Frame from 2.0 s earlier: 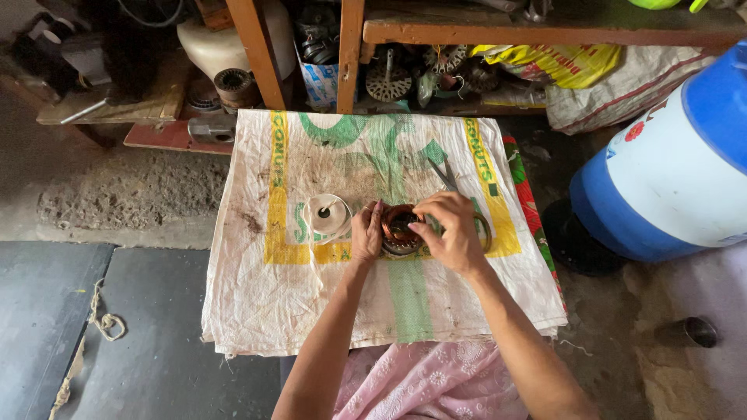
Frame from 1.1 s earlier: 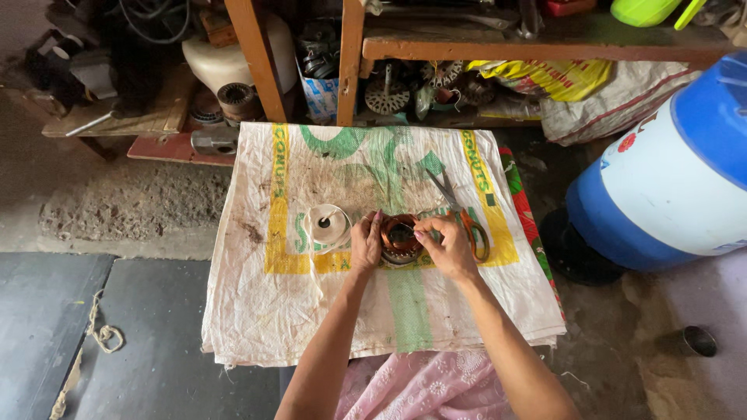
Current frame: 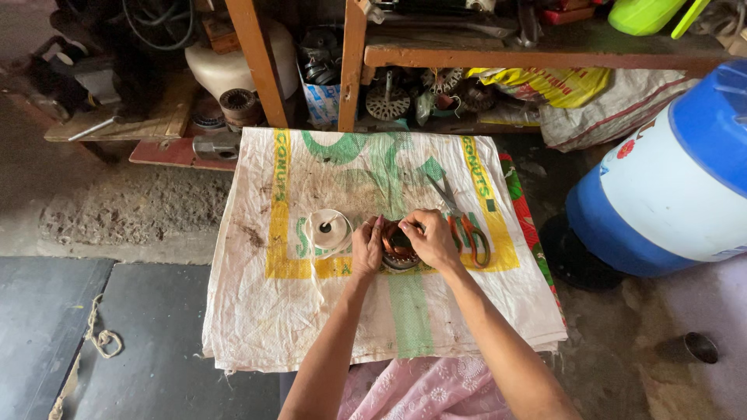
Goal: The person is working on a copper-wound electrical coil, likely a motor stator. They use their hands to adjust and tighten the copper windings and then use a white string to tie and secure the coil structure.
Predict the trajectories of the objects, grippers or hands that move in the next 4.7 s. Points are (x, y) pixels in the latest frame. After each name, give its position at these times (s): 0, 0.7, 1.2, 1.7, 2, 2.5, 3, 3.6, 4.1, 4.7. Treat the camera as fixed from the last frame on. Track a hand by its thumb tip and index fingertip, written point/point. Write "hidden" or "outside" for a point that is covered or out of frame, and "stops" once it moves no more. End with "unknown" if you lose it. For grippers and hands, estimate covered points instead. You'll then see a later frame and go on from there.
left hand: (380, 218)/(387, 223) (381, 218)/(386, 226) (380, 216)/(385, 224) (381, 217)/(387, 224) (377, 216)/(388, 221) (396, 231)/(391, 223) (391, 226)/(391, 224) (373, 216)/(388, 225) (387, 271)/(373, 234) (427, 259)/(367, 220)
right hand: (400, 223)/(403, 225) (403, 222)/(409, 223) (405, 230)/(405, 235) (398, 239)/(398, 237) (394, 248)/(394, 243) (395, 245)/(394, 242) (404, 254)/(402, 238) (462, 194)/(432, 196) (453, 210)/(414, 203) (465, 210)/(423, 199)

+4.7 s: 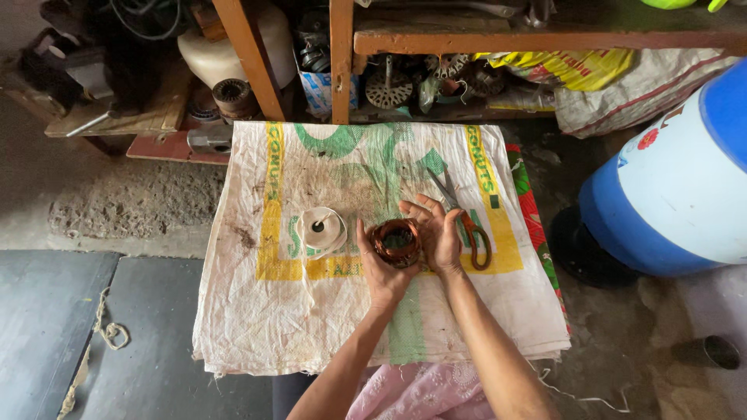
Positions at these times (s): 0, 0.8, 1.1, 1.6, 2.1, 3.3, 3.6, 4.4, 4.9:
white tying string: hidden (433, 224) (429, 222) (424, 218) (418, 214) (415, 216) (417, 218) (387, 232) (397, 241)
left hand: (420, 261)/(357, 220) (387, 277)/(383, 188) (408, 278)/(357, 203) (389, 283)/(378, 198) (390, 282)/(377, 205) (392, 280)/(384, 211) stops
right hand: (460, 210)/(418, 196) (456, 210)/(416, 200) (452, 209)/(412, 202) (449, 210)/(409, 205) (435, 244)/(443, 231) (417, 246)/(437, 222) (440, 229)/(470, 213) (396, 226)/(400, 227) (403, 244)/(408, 241)

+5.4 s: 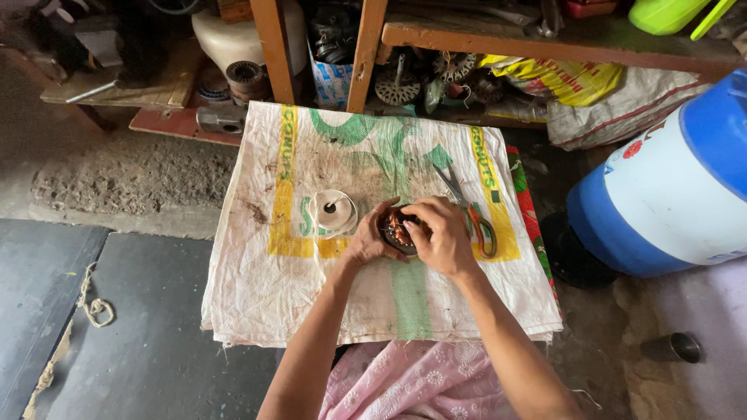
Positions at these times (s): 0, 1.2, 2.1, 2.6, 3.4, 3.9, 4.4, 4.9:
left hand: (403, 262)/(397, 199) (405, 263)/(397, 200) (384, 245)/(399, 187) (379, 234)/(393, 187) (379, 210)/(385, 190) (376, 219)/(380, 199) (335, 193)/(333, 179) (414, 204)/(407, 200)
right hand: (408, 224)/(408, 212) (503, 166)/(463, 169) (451, 188)/(414, 200) (453, 190)/(416, 200) (455, 191)/(419, 202) stops

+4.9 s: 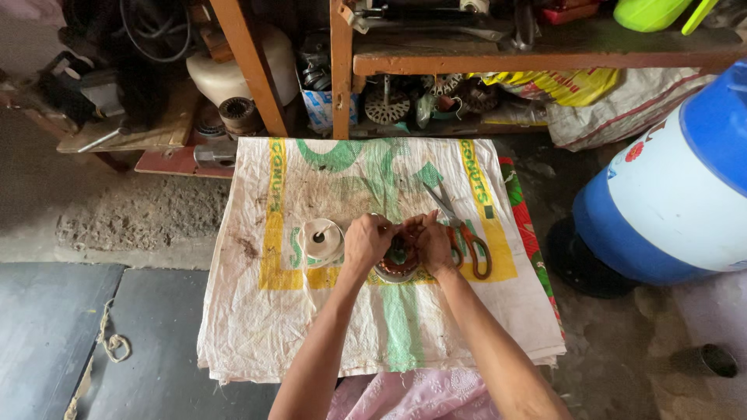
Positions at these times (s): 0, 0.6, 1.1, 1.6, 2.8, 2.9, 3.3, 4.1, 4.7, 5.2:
white tying string: hidden (391, 229) (381, 242) (371, 255) hidden hidden hidden hidden hidden hidden
left hand: (396, 228)/(390, 224) (382, 225)/(385, 225) (318, 214)/(319, 213) (368, 249)/(368, 252) (372, 246)/(380, 230) (374, 247)/(380, 230) (406, 279)/(369, 224) (408, 280)/(375, 226) (407, 277)/(375, 225) (412, 289)/(375, 225)
right hand: (438, 210)/(409, 224) (436, 211)/(407, 223) (437, 213)/(408, 224) (438, 212)/(410, 223) (437, 212)/(410, 223) (437, 211)/(410, 222) (443, 212)/(406, 221) (448, 236)/(405, 227) (447, 233)/(406, 228) (462, 225)/(415, 221)

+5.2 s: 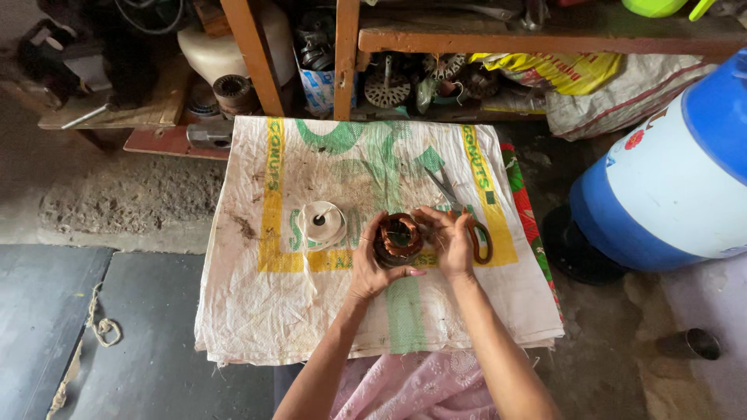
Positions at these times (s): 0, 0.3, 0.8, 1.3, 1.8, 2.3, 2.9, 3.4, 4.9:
right hand: (470, 212)/(422, 207) (415, 236)/(418, 217) (387, 219)/(394, 217) (428, 233)/(429, 217) (432, 226)/(433, 220) (427, 226)/(424, 220) (424, 220)/(419, 210) (417, 225)/(413, 220) (414, 215)/(417, 217)

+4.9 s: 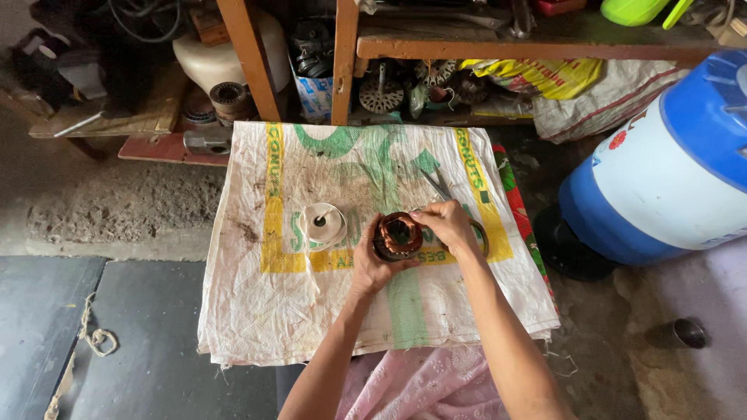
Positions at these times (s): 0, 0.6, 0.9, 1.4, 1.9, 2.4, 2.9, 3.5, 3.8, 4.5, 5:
right hand: (414, 217)/(416, 218) (404, 219)/(414, 218) (421, 206)/(420, 200) (393, 219)/(397, 211) (393, 213)/(393, 212) (391, 216)/(392, 212) (391, 216)/(393, 215) (394, 225)/(392, 211) (398, 221)/(393, 205) (391, 223)/(370, 194) (391, 223)/(371, 192)

